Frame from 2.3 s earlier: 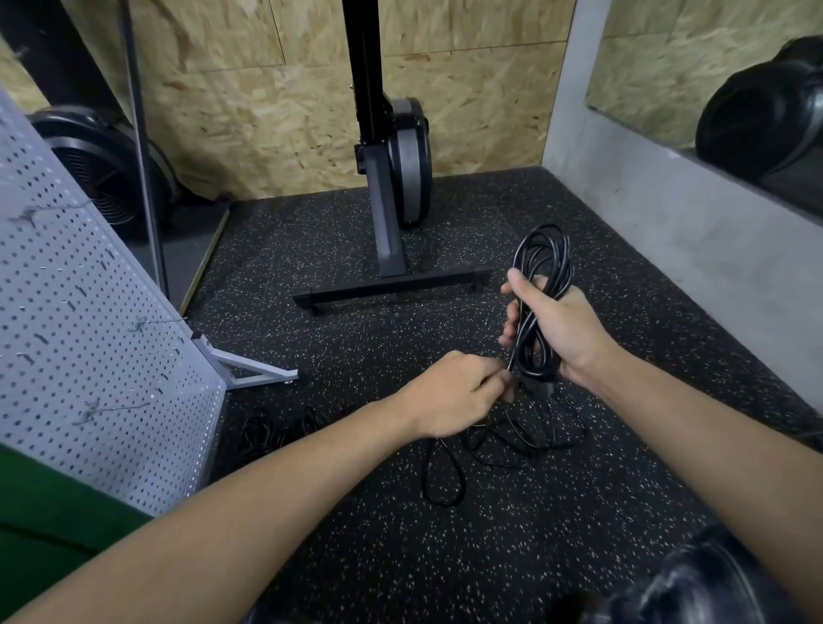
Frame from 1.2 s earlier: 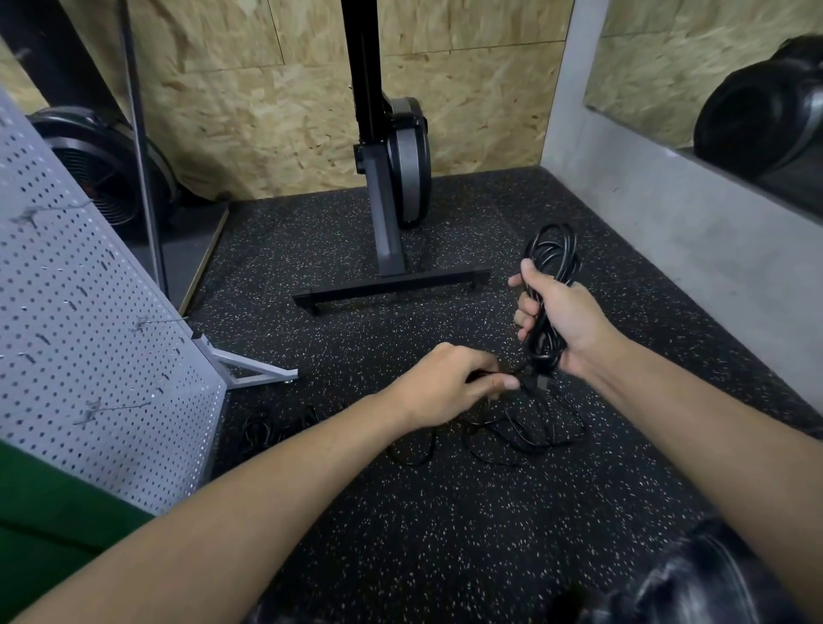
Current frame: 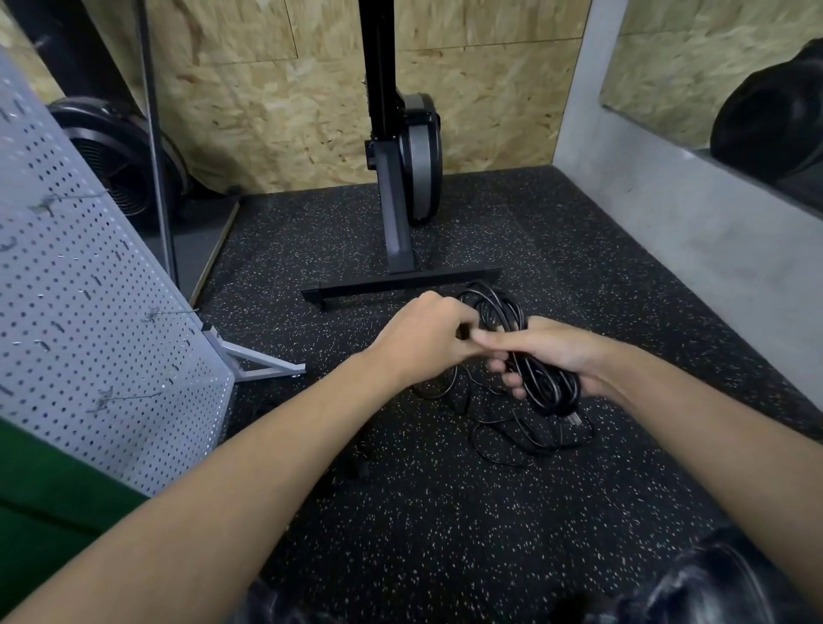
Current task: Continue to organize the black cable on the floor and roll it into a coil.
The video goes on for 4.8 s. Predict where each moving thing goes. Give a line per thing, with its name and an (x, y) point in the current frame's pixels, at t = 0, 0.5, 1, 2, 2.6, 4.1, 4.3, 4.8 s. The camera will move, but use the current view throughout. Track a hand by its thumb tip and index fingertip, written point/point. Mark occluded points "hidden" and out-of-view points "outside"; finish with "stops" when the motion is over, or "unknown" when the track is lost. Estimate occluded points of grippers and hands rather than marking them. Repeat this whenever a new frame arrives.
black power cable: (521, 354) (547, 328) (539, 333) (539, 368) (539, 361) (533, 319) (542, 315) (563, 314)
left hand: (496, 344)/(462, 350) (477, 347)/(467, 356) (459, 364)/(450, 325) (473, 311)/(467, 307) (465, 297)/(452, 336) (479, 360)/(498, 367) (497, 386)/(505, 391) (484, 371)/(479, 367)
right hand: (468, 339)/(493, 364) (496, 329)/(518, 341) (490, 328)/(514, 341) (494, 371)/(499, 385) (486, 332)/(488, 368) (491, 296)/(496, 315) (499, 283)/(507, 307) (525, 280)/(525, 295)

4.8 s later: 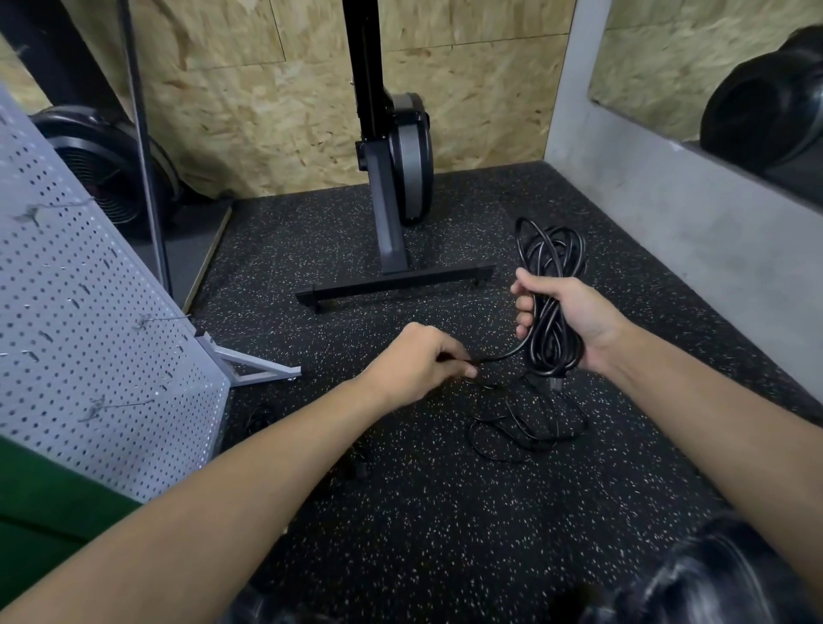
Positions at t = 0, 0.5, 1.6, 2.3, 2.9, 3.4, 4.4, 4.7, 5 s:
black power cable: (550, 309) (541, 322) (522, 335) (521, 364) (515, 351) (510, 359) (507, 346) (508, 327) (502, 330)
left hand: (474, 368)/(469, 365) (504, 369)/(495, 361) (459, 313)/(467, 329) (477, 295)/(453, 304) (449, 273)/(430, 304) (465, 280)/(455, 305) (413, 290)/(418, 308) (445, 276)/(444, 293) (459, 278)/(436, 303)
right hand: (511, 276)/(512, 291) (495, 303)/(509, 325) (480, 322)/(462, 330) (464, 346)/(465, 367) (460, 327)/(447, 348) (455, 356)/(455, 324) (462, 353)/(451, 282) (460, 336)/(481, 234) (460, 351)/(473, 237)

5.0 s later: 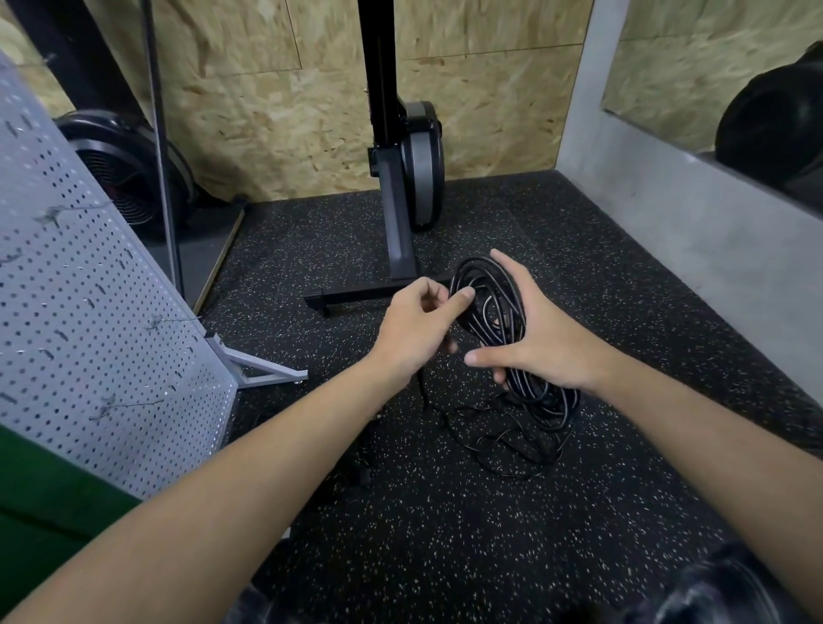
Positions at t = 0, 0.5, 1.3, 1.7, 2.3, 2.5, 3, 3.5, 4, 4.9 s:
black power cable: (512, 341) (500, 323) (521, 319) (534, 309) (548, 311) (534, 318) (533, 321) (544, 329) (527, 359) (514, 402)
left hand: (469, 288)/(446, 312) (457, 322)/(477, 319) (457, 342)/(470, 322) (488, 382)/(478, 407) (495, 357)/(492, 352) (501, 373)/(502, 367) (460, 378)/(434, 384) (487, 382)/(481, 378) (499, 389)/(478, 304) (478, 349)/(484, 336)
right hand: (469, 361)/(484, 247) (469, 342)/(510, 226) (501, 327)/(531, 226) (510, 299)/(552, 214) (521, 303)/(550, 224) (502, 300)/(537, 235) (492, 286)/(503, 274) (504, 305)/(524, 275) (465, 312)/(476, 308) (474, 395)/(461, 379)

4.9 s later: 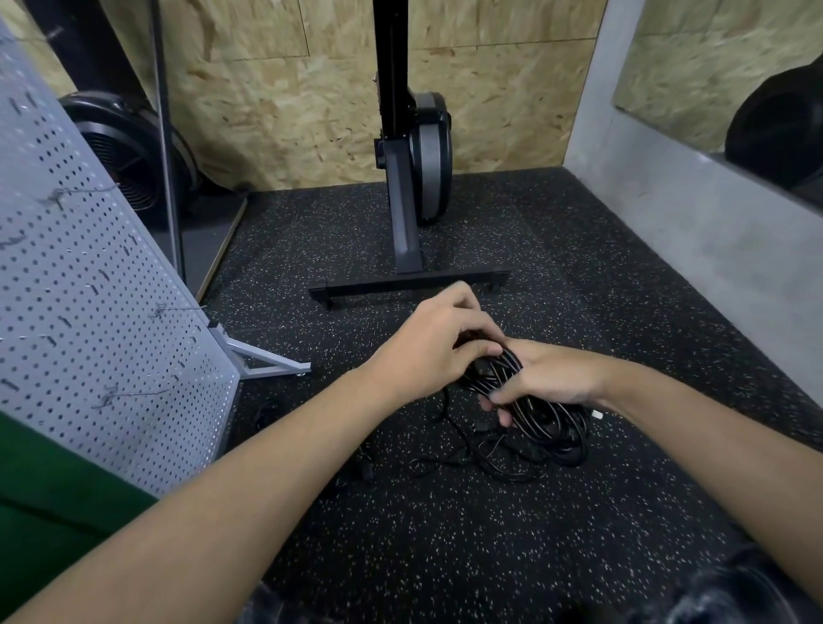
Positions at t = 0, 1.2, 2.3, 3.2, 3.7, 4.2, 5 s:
black power cable: (530, 401) (528, 381) (537, 326) (540, 348) (533, 382) (533, 380) (537, 390)
left hand: (494, 346)/(500, 334) (472, 323)/(466, 306) (501, 360)/(498, 373) (497, 327)/(512, 295) (512, 337)/(482, 332) (483, 339)/(481, 321) (489, 325)/(496, 310)
right hand: (489, 394)/(475, 377) (478, 349)/(472, 344) (506, 301)/(527, 275) (502, 333)/(508, 260) (460, 365)/(473, 301) (486, 361)/(481, 339) (482, 368)/(468, 330)

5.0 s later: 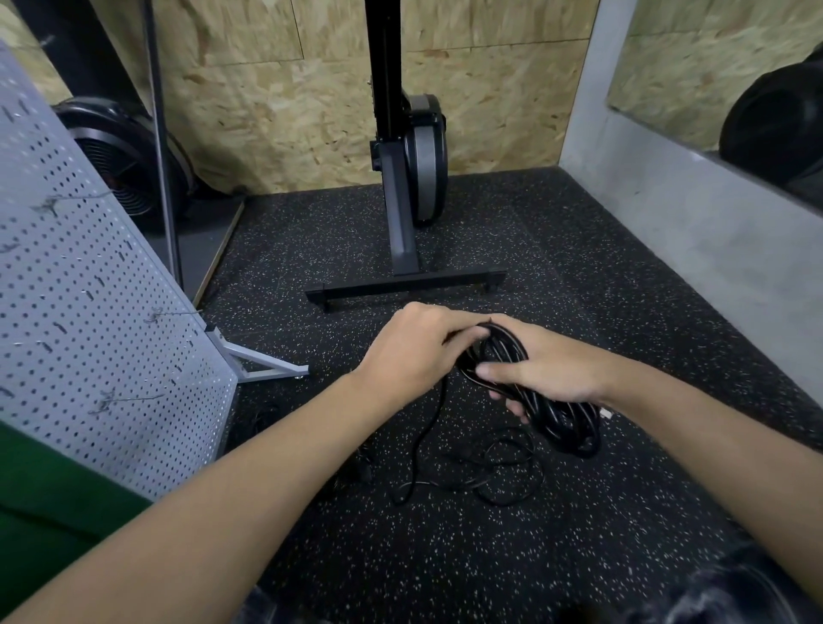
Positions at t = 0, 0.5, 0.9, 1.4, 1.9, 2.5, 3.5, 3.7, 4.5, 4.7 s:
black power cable: (530, 390) (532, 357) (516, 360) (508, 355) (551, 317) (556, 316) (533, 363) (525, 380) (530, 380) (541, 355)
left hand: (481, 326)/(489, 311) (449, 321)/(449, 338) (461, 320)/(464, 335) (465, 317)/(455, 334) (482, 373)/(488, 397) (493, 383)/(497, 398) (519, 345)/(476, 333) (504, 348)/(453, 346) (489, 347)/(481, 328) (464, 348)/(452, 357)
right hand: (475, 368)/(461, 331) (496, 316)/(484, 309) (470, 329)/(485, 287) (473, 349)/(481, 295) (525, 304)/(549, 258) (528, 297)/(554, 253) (501, 278)/(477, 345) (467, 386)/(462, 324) (489, 369)/(481, 363) (503, 343)/(499, 337)

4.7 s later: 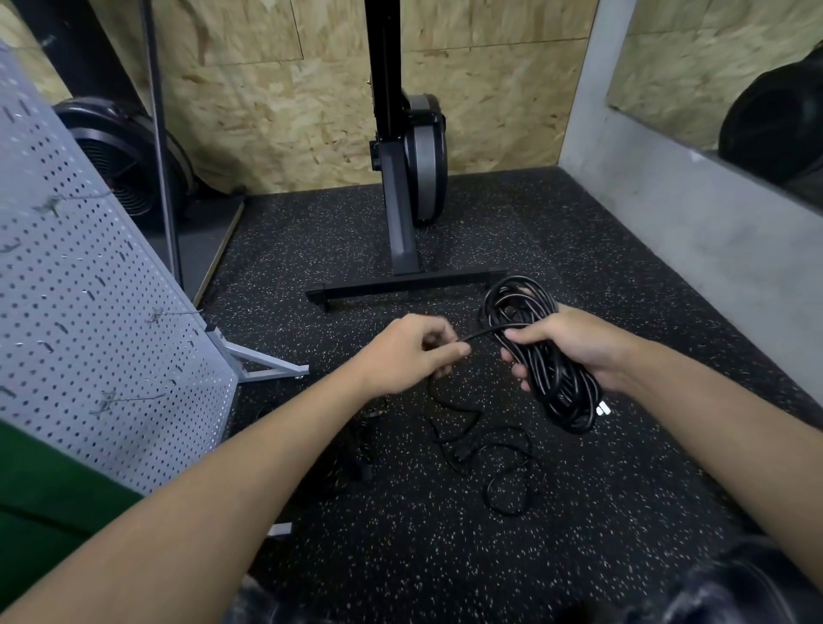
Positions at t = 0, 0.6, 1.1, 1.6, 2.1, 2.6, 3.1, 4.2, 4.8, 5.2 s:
black power cable: (541, 354) (526, 400) (523, 355) (514, 358) (519, 333) (551, 318) (546, 369) (523, 387) (525, 394) (536, 341)
left hand: (465, 347)/(453, 356) (484, 313)/(484, 317) (442, 295)/(433, 318) (475, 306)/(469, 327) (456, 330)/(459, 341) (479, 356)/(479, 371) (515, 355)/(505, 338) (465, 339)/(467, 319) (498, 326)/(481, 313) (431, 300)/(438, 323)
right hand: (503, 342)/(499, 336) (469, 406)/(474, 373) (487, 318)/(481, 340) (461, 364)/(468, 319) (504, 333)/(486, 323) (533, 309)/(541, 280) (491, 346)/(500, 329) (492, 385)/(481, 404) (475, 382)/(475, 386) (503, 309)/(494, 322)

